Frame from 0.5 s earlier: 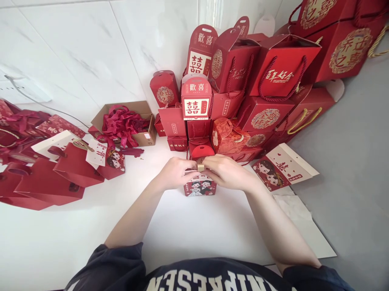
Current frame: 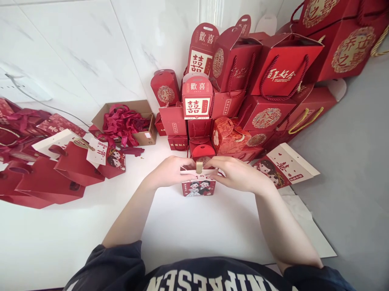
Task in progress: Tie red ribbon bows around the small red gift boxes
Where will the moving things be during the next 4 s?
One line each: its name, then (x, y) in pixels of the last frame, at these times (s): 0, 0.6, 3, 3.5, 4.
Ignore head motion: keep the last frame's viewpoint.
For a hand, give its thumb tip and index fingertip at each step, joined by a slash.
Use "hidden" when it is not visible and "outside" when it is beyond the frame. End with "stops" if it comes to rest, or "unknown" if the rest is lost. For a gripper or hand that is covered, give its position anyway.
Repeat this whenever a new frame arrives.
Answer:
red and white gift box with bride and groom cartoon: (199, 184) (189, 189) outside stops
left hand: (198, 177)/(196, 174) (181, 186)/(171, 190) (156, 151)/(157, 151) (140, 128)/(140, 127) (150, 133)/(148, 131)

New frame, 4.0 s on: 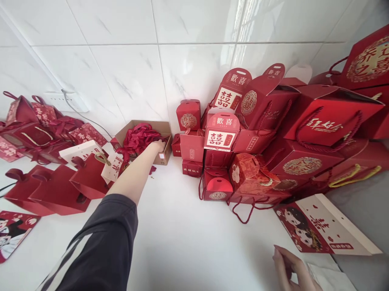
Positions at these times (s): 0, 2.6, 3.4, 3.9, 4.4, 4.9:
gold ribbon handle strip: hidden hidden (149, 131) (154, 142) (183, 192) (211, 218)
bunch of red ribbons: (140, 139) (145, 147) (132, 157) stops
left hand: (168, 151)/(166, 148) (149, 133)/(152, 130) (141, 117)/(145, 115) (147, 127)/(147, 123) (172, 166)/(171, 164) (196, 214)/(205, 204)
right hand: (279, 253)/(280, 249) (276, 247)/(276, 245) (277, 249)/(277, 246) (254, 245)/(250, 237) (198, 228)/(198, 202) (226, 229)/(224, 226)

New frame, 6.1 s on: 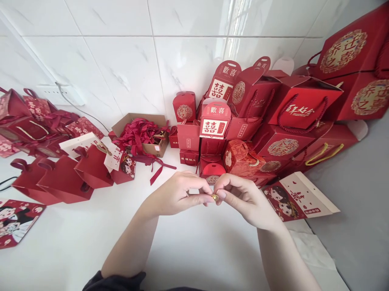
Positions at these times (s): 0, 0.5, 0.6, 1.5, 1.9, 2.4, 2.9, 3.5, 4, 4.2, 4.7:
gold ribbon handle strip: (215, 197) (215, 195) (213, 210) (226, 167) (215, 158) (222, 161) (227, 163) (217, 176) (230, 169) (226, 168) (240, 175)
left hand: (215, 198)/(213, 205) (222, 194)/(216, 188) (220, 202)/(219, 192) (211, 180)/(207, 190) (210, 179)/(208, 186) (208, 175)/(207, 186) (210, 177)/(206, 185) (207, 176)/(205, 184) (204, 170)/(207, 189) (203, 172)/(207, 190) (205, 182)/(200, 190)
right hand: (217, 192)/(217, 196) (228, 196)/(221, 194) (225, 200)/(221, 200) (216, 184)/(217, 177) (214, 182)/(214, 176) (217, 177)/(215, 177) (217, 180)/(216, 177) (223, 182)/(218, 185) (215, 182)/(205, 176) (212, 182)/(203, 176) (243, 171)/(242, 167)

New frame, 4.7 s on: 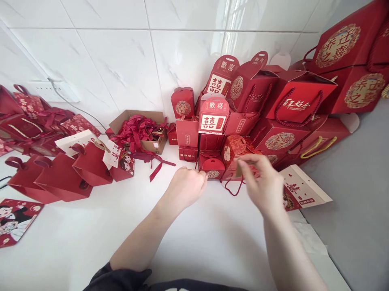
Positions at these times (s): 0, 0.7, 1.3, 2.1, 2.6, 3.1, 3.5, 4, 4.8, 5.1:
red and white gift box with cartoon couple in red: (301, 189) (286, 188) (283, 211) (236, 225) (202, 204) (200, 203) (198, 202) (198, 191) (196, 192) (195, 193)
gold ribbon handle strip: (239, 168) (274, 195) (312, 222) (272, 212) hidden hidden hidden hidden hidden hidden
left hand: (205, 176)/(199, 184) (209, 183)/(203, 189) (221, 195)/(217, 191) (226, 204)/(227, 207) (191, 209)/(189, 216) (190, 213)/(191, 221) (186, 197)/(190, 194) (190, 181)/(197, 175) (193, 177)/(194, 184) (192, 180)/(193, 186)
right hand: (241, 164)/(241, 160) (299, 197)/(297, 195) (301, 199)/(300, 198) (267, 193)/(264, 188) (219, 206)/(219, 212) (219, 202)/(217, 207) (221, 192)/(216, 192) (208, 179)/(202, 180) (202, 182)/(200, 183) (200, 180)/(202, 178)

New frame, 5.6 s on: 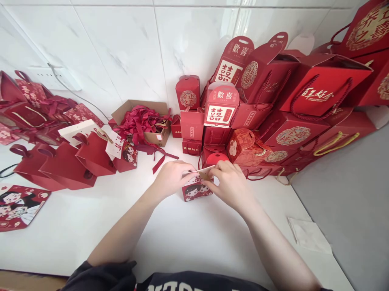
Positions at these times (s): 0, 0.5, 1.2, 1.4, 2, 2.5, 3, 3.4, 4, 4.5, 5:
red and white gift box with cartoon couple in red: (197, 185) (201, 190) (198, 230) (204, 219) (204, 215) (200, 193) (199, 192) (199, 197) (199, 202) (200, 219) (208, 192)
gold ribbon handle strip: (206, 176) (206, 179) (202, 177) (203, 180) (199, 180) (218, 188) (220, 193) (220, 195) (219, 198) (221, 213) (207, 169)
left hand: (197, 173)/(196, 175) (203, 184)/(201, 183) (192, 194)/(191, 190) (196, 196)/(194, 192) (197, 192)/(192, 187) (200, 191)/(203, 190) (199, 194)/(202, 193) (200, 196)/(202, 195) (201, 200)/(204, 197) (204, 209)/(201, 208) (203, 176)/(203, 174)
right hand: (206, 178)/(210, 179) (210, 175)/(210, 176) (212, 175)/(205, 179) (209, 178)/(203, 181) (206, 188)/(205, 184) (212, 188)/(213, 185) (212, 192)/(213, 189) (215, 194)/(214, 191) (215, 195)/(212, 195) (209, 206)/(208, 208) (213, 177)/(214, 181)

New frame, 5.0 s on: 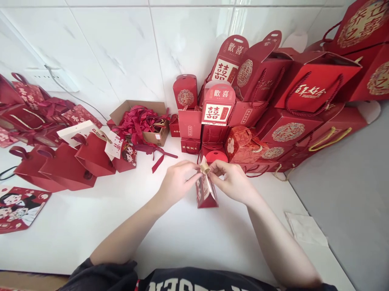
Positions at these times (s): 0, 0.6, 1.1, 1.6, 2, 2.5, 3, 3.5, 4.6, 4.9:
red and white gift box with cartoon couple in red: (206, 188) (195, 189) (198, 187) (197, 187) stops
gold ribbon handle strip: (205, 167) (192, 167) (197, 166) (199, 166) (199, 168) (199, 167) (199, 167) (198, 169) (199, 170) (195, 169)
left hand: (201, 173)/(201, 171) (194, 174)/(199, 175) (198, 175)/(199, 179) (197, 174)/(202, 174) (196, 175)/(200, 177) (195, 175)/(200, 176) (200, 180)/(203, 176) (194, 175)/(194, 181) (201, 179)/(201, 180) (196, 182)/(195, 180)
right hand: (211, 174)/(212, 177) (202, 173)/(200, 179) (199, 169)/(200, 172) (204, 173)/(200, 169) (204, 176)/(200, 169) (205, 176)/(202, 171) (204, 175)/(200, 168) (204, 175)/(198, 167) (209, 176)/(195, 168) (204, 178)/(204, 174)

